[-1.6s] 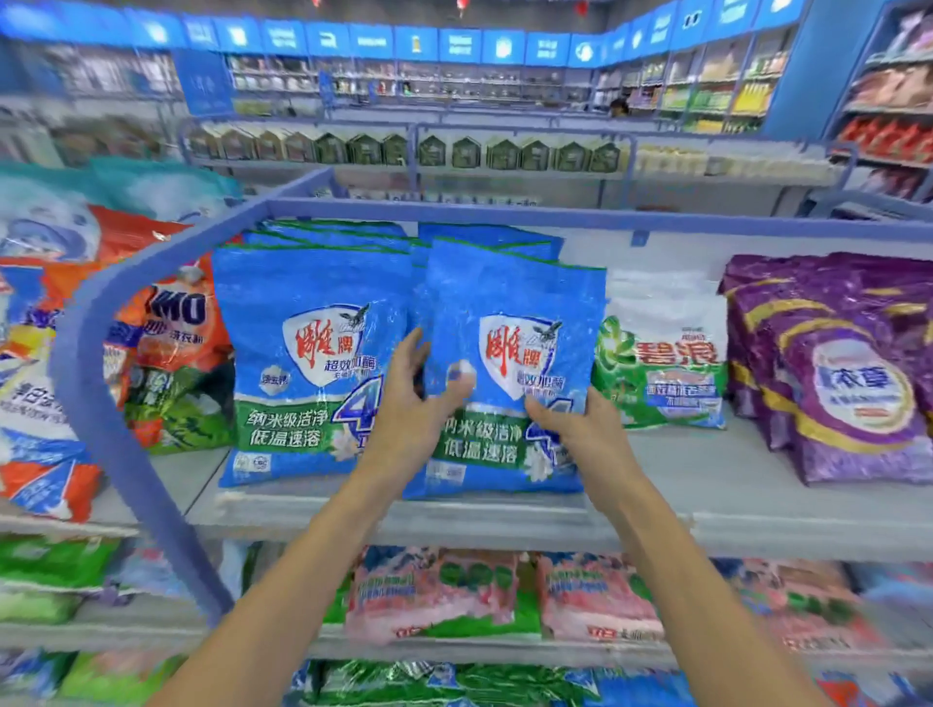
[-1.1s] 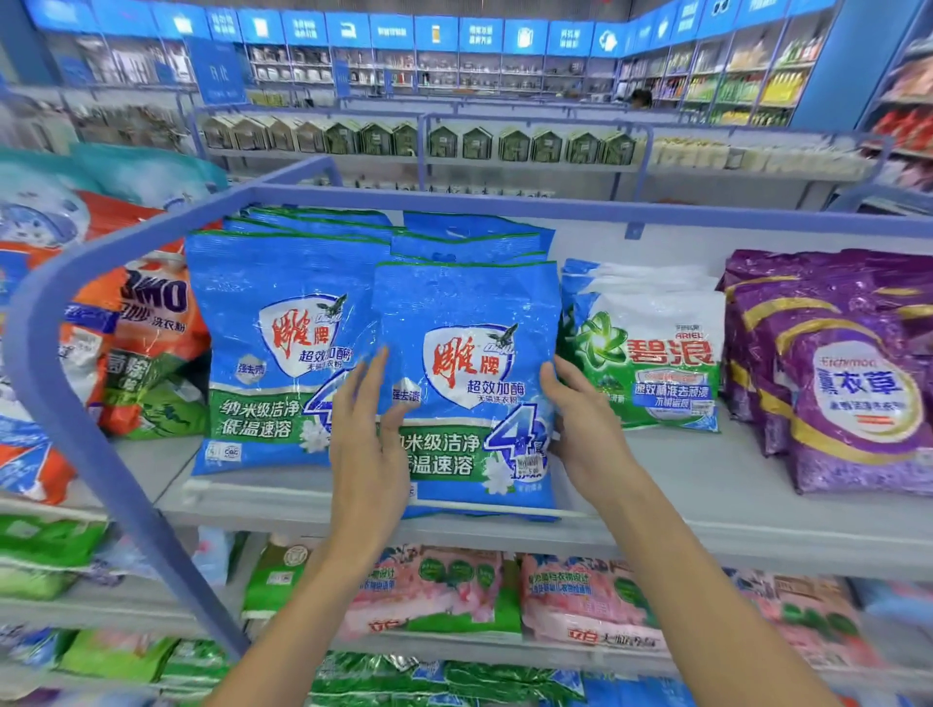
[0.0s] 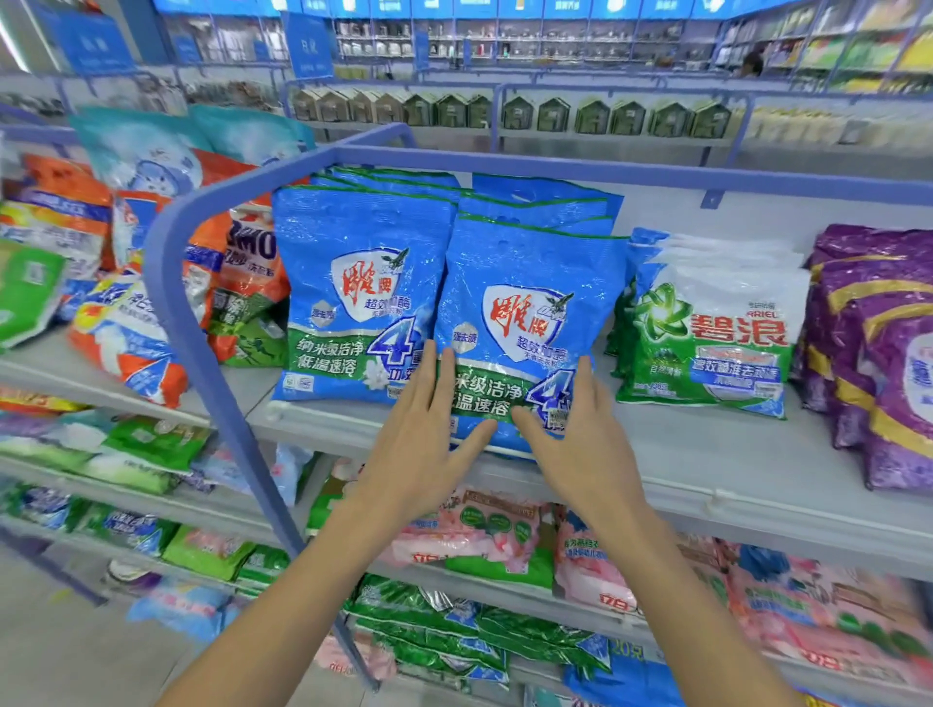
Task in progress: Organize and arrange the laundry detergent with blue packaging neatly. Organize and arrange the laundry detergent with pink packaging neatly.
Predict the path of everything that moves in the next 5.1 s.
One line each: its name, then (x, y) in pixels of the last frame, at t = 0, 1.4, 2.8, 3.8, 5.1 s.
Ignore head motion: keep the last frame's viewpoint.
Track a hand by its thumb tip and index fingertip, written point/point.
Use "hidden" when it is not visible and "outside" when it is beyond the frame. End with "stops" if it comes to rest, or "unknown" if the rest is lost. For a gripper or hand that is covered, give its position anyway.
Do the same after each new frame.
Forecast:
green and white Chaoneng soap powder bag: (157, 442) (157, 442) (157, 445) (118, 654) (350, 521)
left hand: (494, 421)/(445, 344) outside (114, 469)/(118, 467) outside/(132, 653) (333, 509)/(329, 482)
right hand: (514, 407)/(578, 352) outside/(84, 583) (153, 478)/(176, 465) (181, 651)/(203, 627) (370, 490)/(429, 477)

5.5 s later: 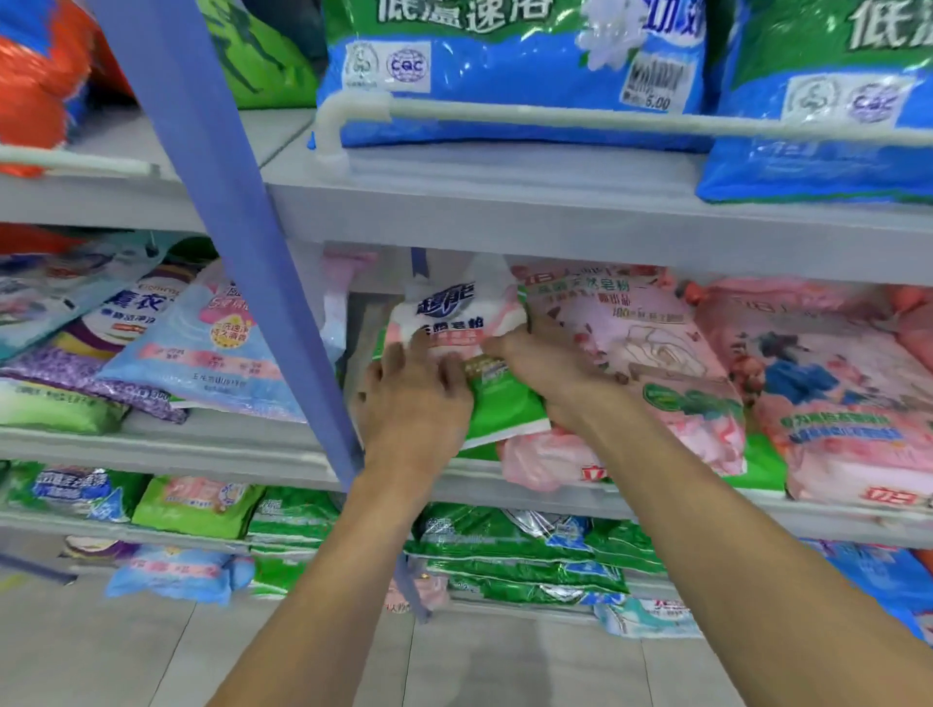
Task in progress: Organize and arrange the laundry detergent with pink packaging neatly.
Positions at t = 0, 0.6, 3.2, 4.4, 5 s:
green and white Chaoneng soap powder bag: (459, 357) (452, 366) (635, 379) stops
pink Liby soap powder pouch: (634, 372) (609, 369) outside outside outside
left hand: (450, 359)/(418, 331) (550, 431)/(493, 354) outside outside outside
right hand: (472, 351)/(485, 328) (603, 360)/(627, 344) outside outside outside

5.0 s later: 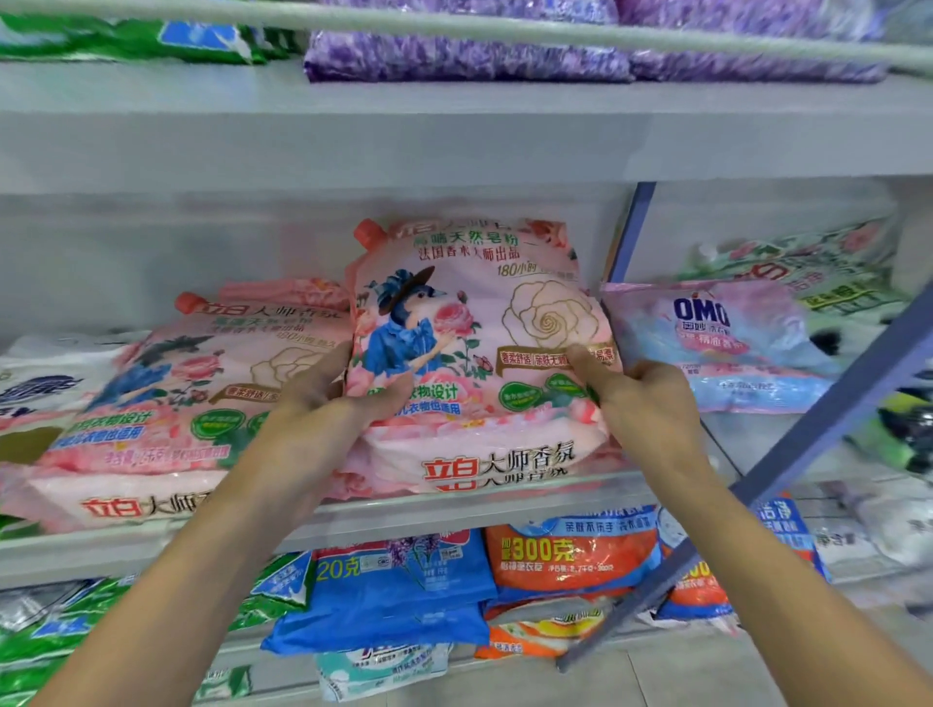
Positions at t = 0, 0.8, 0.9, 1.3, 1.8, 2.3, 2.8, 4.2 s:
pink Liby soap powder pouch: (474, 350) (487, 364) stops
left hand: (418, 389)/(395, 345) (390, 474)/(368, 407) (386, 513)/(372, 431) outside/(501, 506) unknown
right hand: (576, 346)/(600, 401) (567, 493)/(602, 423) (562, 533)/(595, 448) outside/(781, 670) unknown

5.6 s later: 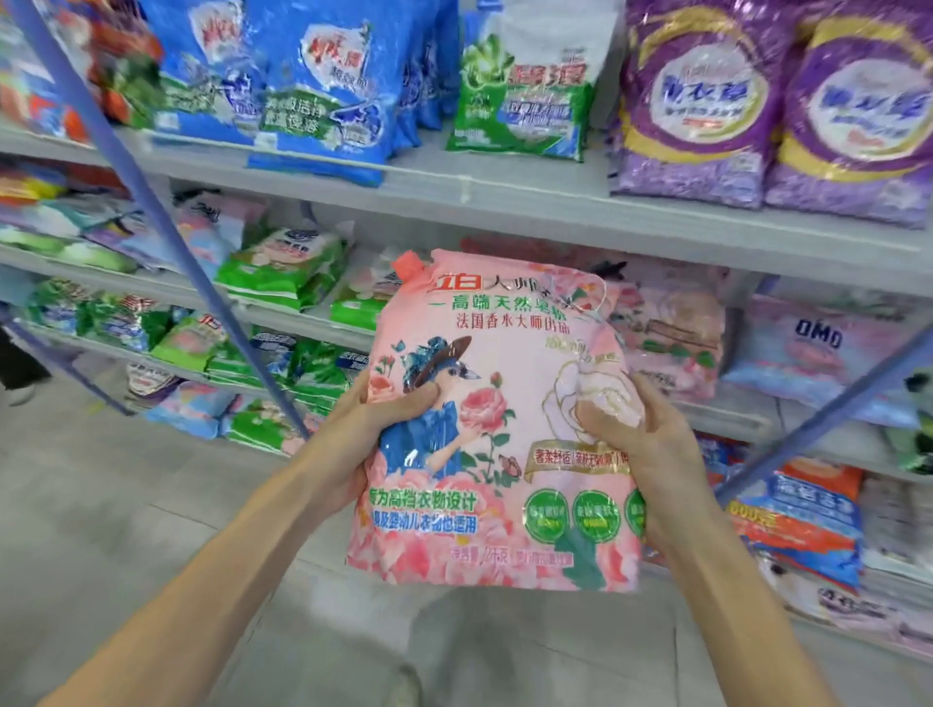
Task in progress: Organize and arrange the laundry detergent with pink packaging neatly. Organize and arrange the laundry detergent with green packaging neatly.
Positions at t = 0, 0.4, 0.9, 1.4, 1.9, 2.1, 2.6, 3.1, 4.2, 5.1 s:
pink Liby soap powder pouch: (503, 423) (472, 401) (493, 293) (492, 293) (493, 285) (497, 285) (499, 282) (492, 303) stops
left hand: (434, 398)/(430, 368) (424, 369)/(421, 347) (450, 265)/(456, 264) (467, 326)/(471, 273) (470, 320)/(480, 270) (471, 322)/(477, 271) (465, 317)/(455, 279) (564, 381)/(557, 339) outside outside
right hand: (574, 414)/(591, 366) (520, 382)/(543, 342) (515, 284)/(524, 277) (484, 306)/(516, 280) (496, 322)/(506, 273) (496, 322)/(510, 276) (523, 331)/(540, 299) (646, 405)/(677, 372) outside outside

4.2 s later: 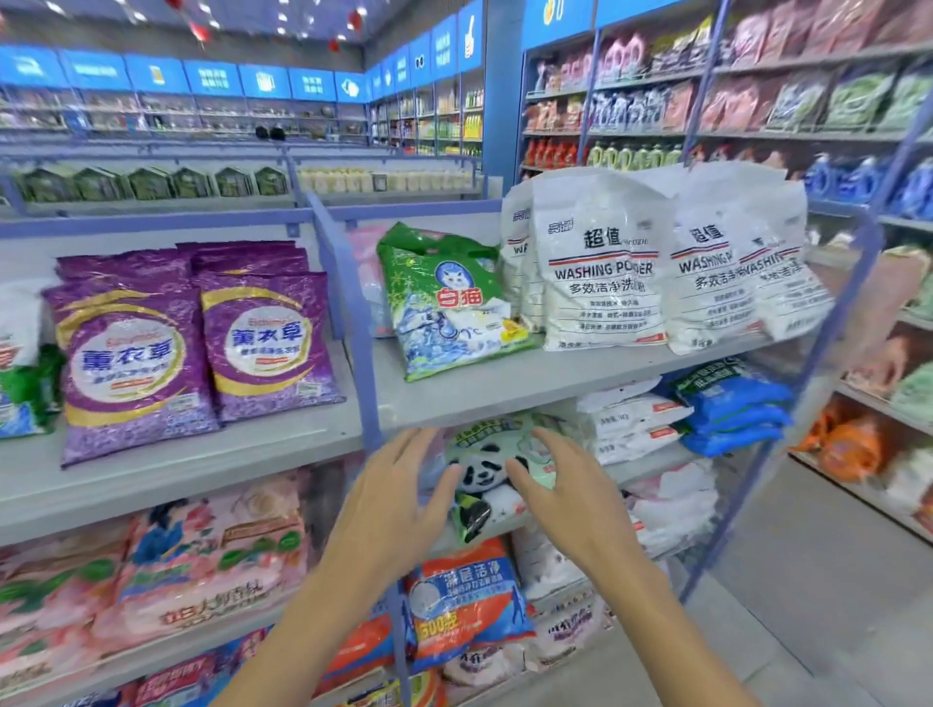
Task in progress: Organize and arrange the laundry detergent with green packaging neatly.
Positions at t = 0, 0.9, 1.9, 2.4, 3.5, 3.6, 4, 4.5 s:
green and white White Cat detergent bag: (452, 299) (452, 297) (509, 318) (497, 365) hidden hidden hidden hidden
left hand: (459, 457)/(437, 411) (435, 289)/(404, 319) (493, 317)/(478, 328) (462, 378)/(437, 387) unknown
right hand: (512, 452)/(533, 416) (486, 310)/(506, 318) (569, 294)/(532, 313) (542, 342)/(532, 327) outside unknown

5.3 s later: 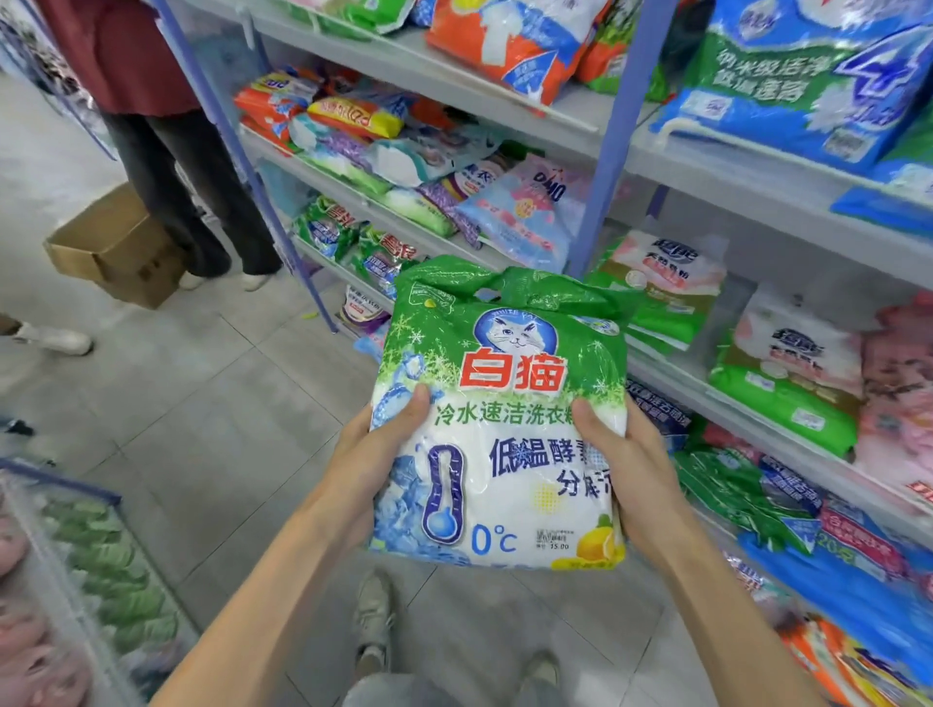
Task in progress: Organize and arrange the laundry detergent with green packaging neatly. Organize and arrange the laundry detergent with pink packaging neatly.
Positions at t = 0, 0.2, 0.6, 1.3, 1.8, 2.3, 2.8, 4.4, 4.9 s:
green and white White Cat detergent bag: (503, 415) (412, 369) (369, 308) (390, 249) (408, 149) (419, 158) (435, 149) (438, 161) (438, 161)
pink and light blue OMO detergent bag: (532, 208) (532, 208) (532, 208) (532, 208) (532, 208) (532, 208) (532, 208) (560, 263) (506, 243)
left hand: (433, 394)/(443, 402) (364, 355)/(380, 364) (341, 296)/(355, 308) (375, 244)/(383, 250) (418, 122)/(425, 136) (421, 156)/(415, 124) (429, 194)/(439, 135) (505, 224)/(510, 246) (460, 234)/(487, 242)
right hand: (577, 405)/(573, 385) (492, 375)/(494, 359) (439, 327)/(459, 317) (448, 282)/(464, 271) (464, 166)/(482, 154) (487, 165)/(510, 147) (489, 159)/(511, 144) unknown

